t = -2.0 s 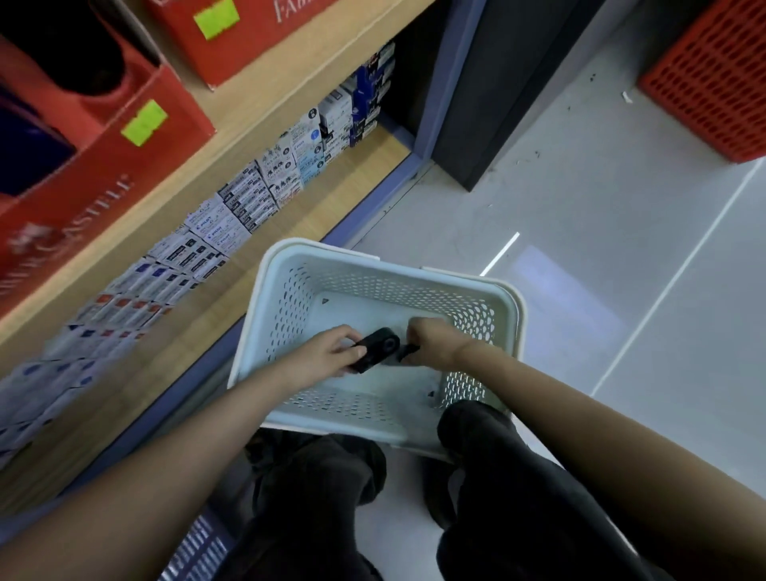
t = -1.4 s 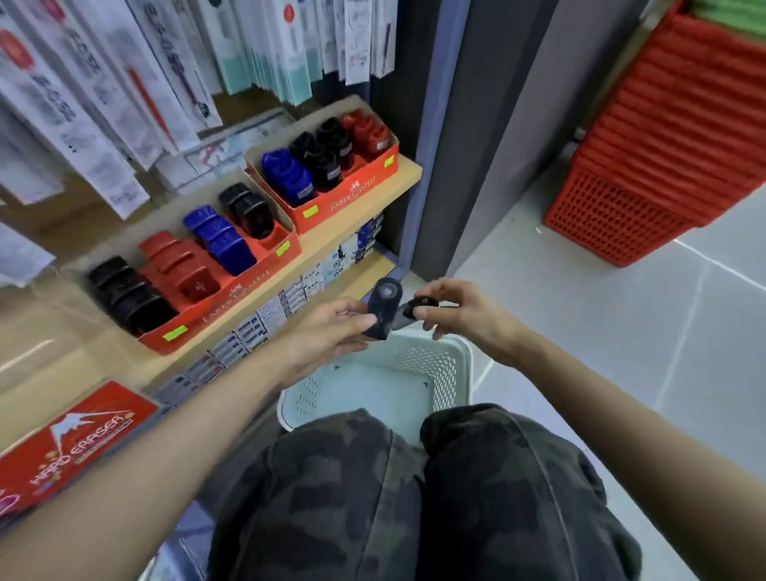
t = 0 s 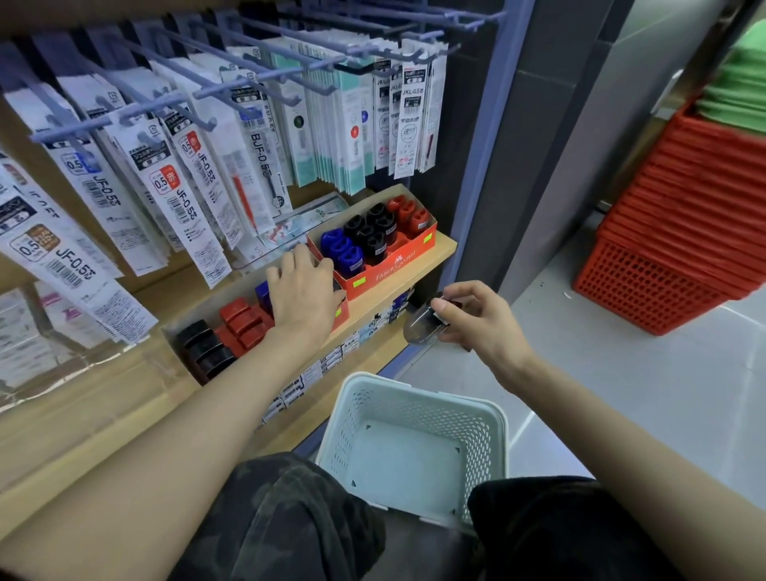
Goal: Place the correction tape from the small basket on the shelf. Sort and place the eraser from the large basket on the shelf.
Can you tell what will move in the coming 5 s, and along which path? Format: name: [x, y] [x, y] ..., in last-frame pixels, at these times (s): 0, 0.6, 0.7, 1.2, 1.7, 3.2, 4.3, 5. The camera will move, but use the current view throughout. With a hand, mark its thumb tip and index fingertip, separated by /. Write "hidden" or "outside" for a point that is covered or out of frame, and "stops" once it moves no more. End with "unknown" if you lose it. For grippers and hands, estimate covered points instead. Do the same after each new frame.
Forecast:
black and clear correction tape: [426, 322] [438, 266] [437, 259] [396, 221] [394, 233] stops
small pale green basket: [413, 453] [413, 453] [413, 453] [413, 453] [413, 453] [459, 387] [452, 364] [452, 364]
left hand: [342, 286]/[324, 266] [427, 291]/[423, 276] [421, 286]/[421, 274] [381, 262]/[370, 248] [390, 268]/[384, 258] [406, 359]/[400, 350] outside outside
right hand: [435, 299]/[441, 296] [433, 267]/[439, 244] [427, 261]/[446, 236] [388, 232]/[396, 205] [410, 253]/[409, 221] [516, 378]/[520, 369] outside [249, 562]/[248, 527]

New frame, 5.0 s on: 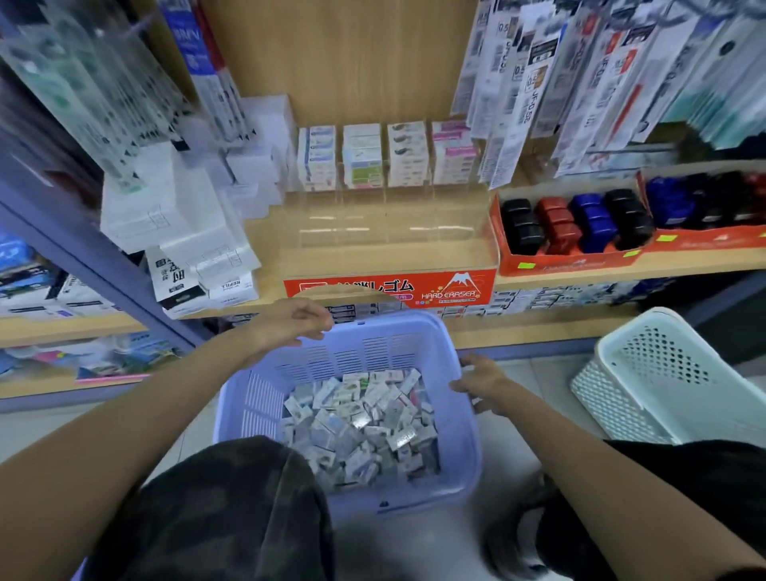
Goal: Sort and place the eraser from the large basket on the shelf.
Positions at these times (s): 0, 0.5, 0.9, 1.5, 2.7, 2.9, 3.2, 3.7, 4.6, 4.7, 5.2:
large blue basket: [349, 413] [352, 422] [359, 420] [400, 419] [415, 409] stops
blue eraser in clear wrap: hidden hidden hidden hidden hidden [367, 413] [335, 417] [333, 421] [329, 430] [330, 430] [332, 324]
pink eraser in clear wrap: hidden hidden hidden hidden hidden hidden hidden hidden [361, 410] [368, 401] [390, 302]
left hand: [334, 321]/[333, 319] [299, 354]/[278, 337] [290, 384]/[238, 360] [323, 388]/[287, 363] [302, 377]/[289, 366] [348, 404]/[346, 387] [332, 405]/[340, 411] [347, 406]/[342, 420] [323, 412]/[331, 412] [324, 407]/[331, 411] [340, 290]/[350, 305]
right hand: [453, 386]/[454, 367] [459, 384]/[453, 377] [473, 392]/[466, 381] [463, 391]/[476, 368] [386, 432]/[386, 427] [376, 419]/[373, 410] [378, 422]/[376, 418] [354, 432]/[353, 418] [351, 424]/[360, 427] [358, 413]/[363, 409] [390, 326]/[374, 308]

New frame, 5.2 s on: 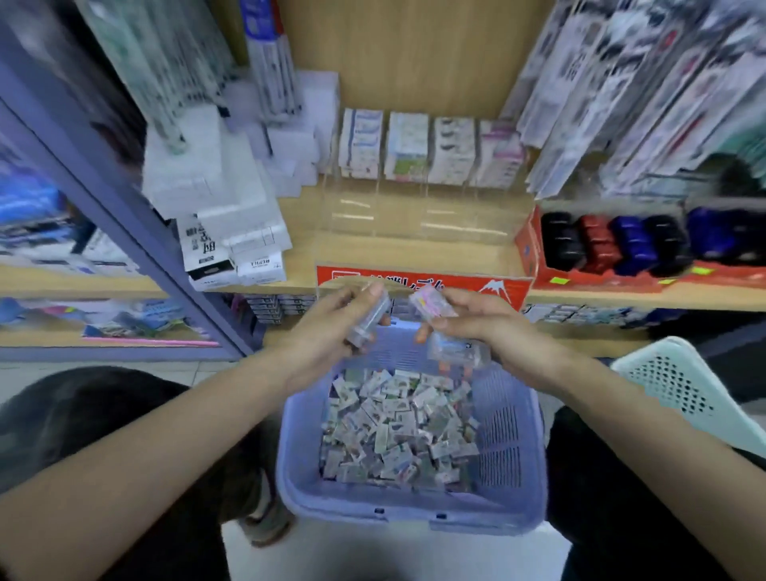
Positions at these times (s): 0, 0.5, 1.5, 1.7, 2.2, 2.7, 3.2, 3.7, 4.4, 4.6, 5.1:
blue eraser in clear wrap: [369, 317] [360, 200] [290, 199] [293, 197] [291, 196] [287, 196] [290, 195] stops
pink eraser in clear wrap: [432, 303] [407, 225] [345, 188] [348, 188] hidden hidden hidden hidden [323, 162] stops
pale blue wrapped eraser: [458, 351] [383, 146] [324, 109] [318, 105] [303, 124] [291, 131] [298, 135] [289, 128] [295, 143] stops
left hand: [383, 284]/[387, 300] [390, 214]/[375, 201] [289, 171]/[308, 180] [286, 186]/[315, 186] [285, 184]/[312, 184] [282, 180]/[307, 181] [285, 178]/[312, 180] stops
right hand: [430, 327]/[413, 307] [399, 241]/[408, 214] [364, 175]/[358, 169] [368, 179]/[360, 162] [346, 190]/[349, 170] [346, 196]/[343, 197] [366, 192]/[344, 201] [375, 196]/[339, 208] [373, 189]/[346, 187] [371, 192]/[346, 190] [360, 186]/[359, 185]

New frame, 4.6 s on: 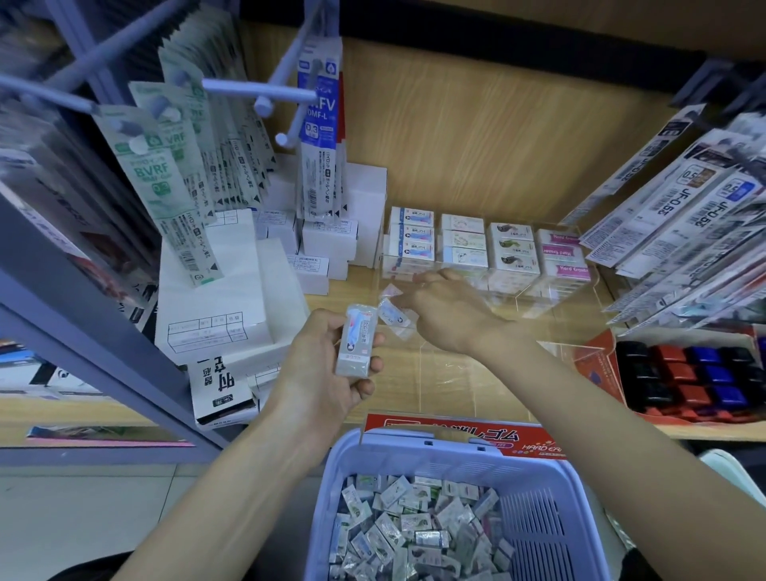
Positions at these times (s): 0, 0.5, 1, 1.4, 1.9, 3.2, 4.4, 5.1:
blue eraser in clear wrap: [357, 340] [352, 341] [362, 343] [351, 340] [352, 339] [410, 344] [389, 311] [391, 305]
pink eraser in clear wrap: [391, 291] [390, 291] [394, 307] [387, 302] [399, 292] stops
left hand: [353, 320]/[385, 322] [349, 319]/[381, 322] [359, 322]/[389, 325] [348, 318]/[379, 322] [348, 317]/[376, 321] [396, 333]/[389, 319] [380, 323]/[359, 308] [380, 325]/[375, 310]
right hand: [425, 307]/[390, 298] [406, 294]/[404, 292] [421, 290]/[398, 282] [385, 314]/[378, 322] [399, 305]/[397, 320] [401, 354]/[417, 354] [388, 311]/[408, 293] [398, 296]/[405, 335]

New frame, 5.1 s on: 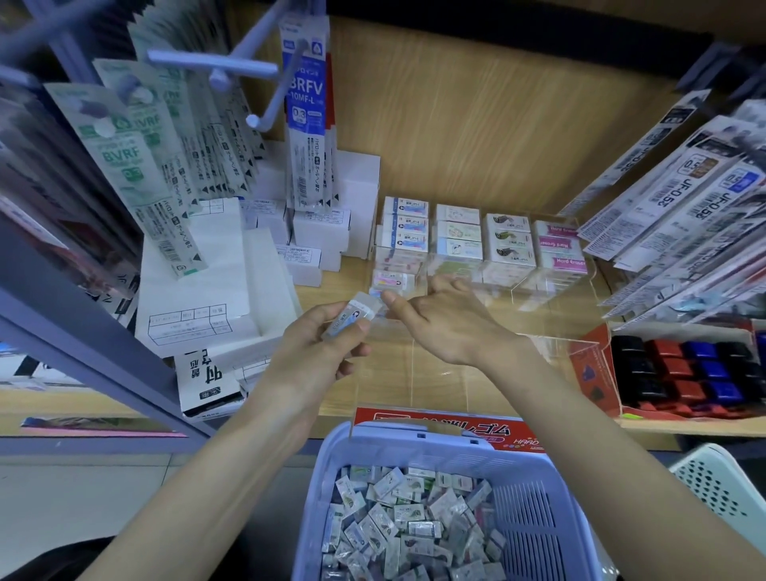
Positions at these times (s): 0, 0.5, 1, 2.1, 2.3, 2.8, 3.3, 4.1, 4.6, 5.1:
blue eraser in clear wrap: [352, 315] [372, 320] [386, 277] hidden hidden hidden hidden [391, 276] stops
white boxed eraser: hidden hidden hidden [440, 504] [436, 516] [434, 507] [435, 514] [476, 496] [499, 453] [480, 408]
green eraser in clear wrap: hidden hidden hidden hidden hidden hidden hidden [517, 524] [563, 469] [541, 425]
white eraser with green stripe: hidden hidden hidden hidden hidden hidden hidden [432, 501] [458, 467] [433, 409]
light blue sleeved eraser: hidden hidden hidden hidden hidden hidden [397, 503] [411, 491] [424, 454] [402, 397]
left hand: [369, 319]/[365, 302] [387, 328]/[370, 302] [387, 362]/[362, 320] [410, 506]/[390, 466] [408, 498]/[392, 462] [419, 535]/[403, 497] [417, 510]/[395, 488] [441, 505]/[432, 494] [475, 481]/[462, 470] [448, 411]/[448, 411]
right hand: [389, 289]/[397, 328] [388, 326]/[375, 295] [407, 279]/[401, 264] [439, 530]/[448, 481] [438, 531]/[451, 499] [434, 527]/[439, 496] [451, 533]/[441, 506] [488, 518]/[479, 489] [522, 473]/[497, 426] [488, 429]/[501, 401]

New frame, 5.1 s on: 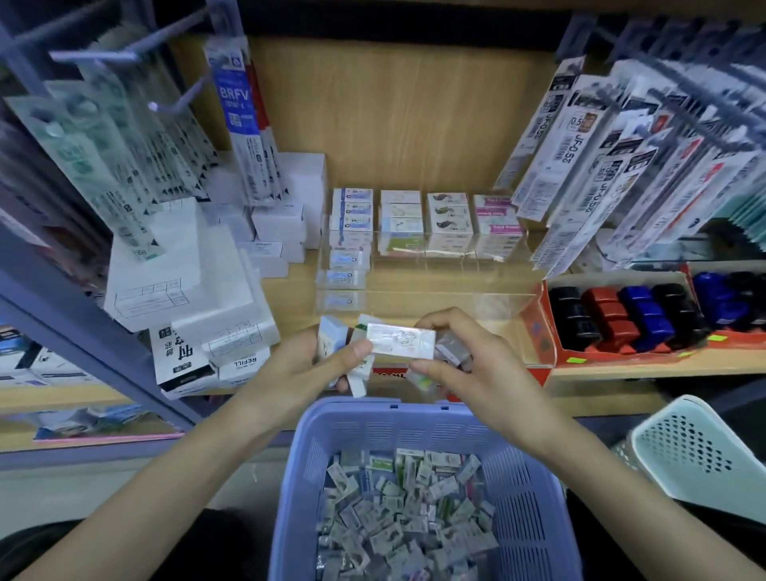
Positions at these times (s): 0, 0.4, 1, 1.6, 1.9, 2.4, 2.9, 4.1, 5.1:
white boxed eraser: [400, 341] [422, 254] hidden hidden hidden hidden hidden hidden hidden
green eraser in clear wrap: [452, 350] [458, 268] [415, 257] [407, 295] [401, 299] [381, 290] [343, 271] [339, 263] [339, 263]
pink and white eraser: [423, 381] [444, 290] [399, 270] [413, 317] [422, 340] [438, 352] hidden [437, 347] hidden
white eraser with green stripe: [361, 347] [342, 308] [344, 293] [359, 293] [368, 293] [351, 287] [295, 277] [366, 286] [457, 252]
light blue sleeved eraser: [333, 339] [311, 311] [313, 297] [329, 299] [337, 298] [324, 294] [265, 289] [317, 287] [332, 282]
left hand: [369, 344]/[379, 352] [357, 304]/[349, 331] [348, 295]/[344, 311] [365, 295]/[365, 301] [374, 297]/[372, 307] [356, 289]/[354, 306] [300, 271]/[303, 289] [344, 281]/[355, 299] [360, 265]/[370, 296]
right hand: [410, 360]/[415, 333] [431, 264]/[429, 241] [401, 265]/[413, 250] [418, 299]/[401, 280] [407, 308]/[410, 292] [393, 307]/[395, 275] [358, 269]/[358, 251] [381, 303]/[377, 272] [467, 254]/[467, 238]

